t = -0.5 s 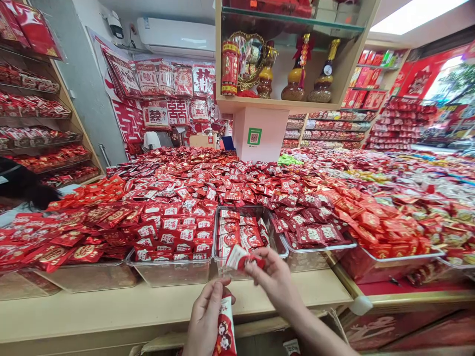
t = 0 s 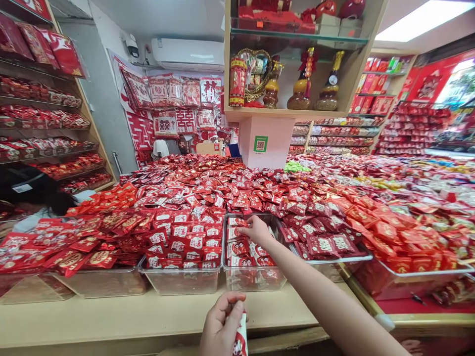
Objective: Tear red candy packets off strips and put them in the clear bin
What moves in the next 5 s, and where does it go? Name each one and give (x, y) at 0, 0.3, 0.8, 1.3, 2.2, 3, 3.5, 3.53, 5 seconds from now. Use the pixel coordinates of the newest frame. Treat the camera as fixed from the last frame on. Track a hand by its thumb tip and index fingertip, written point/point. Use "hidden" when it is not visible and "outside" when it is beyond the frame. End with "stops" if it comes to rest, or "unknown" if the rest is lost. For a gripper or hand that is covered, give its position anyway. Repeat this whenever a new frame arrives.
red and white candy packet: (240, 340) (241, 346) (242, 342) outside outside (236, 328) (259, 259) (261, 250) (249, 258)
left hand: (244, 302)/(245, 299) (245, 302)/(246, 300) (246, 304)/(248, 304) (247, 307)/(250, 305) (248, 308)/(250, 308) (227, 293)/(226, 291) (237, 298)/(237, 291) (238, 299)/(237, 291) (249, 311)/(249, 309)
right hand: (238, 230)/(246, 224) (238, 228)/(243, 221) (233, 232)/(234, 222) (240, 230)/(235, 222) (241, 235)/(242, 218) (245, 342)/(248, 338) (268, 262)/(268, 266) (267, 253)/(268, 255) (249, 257)/(257, 262)

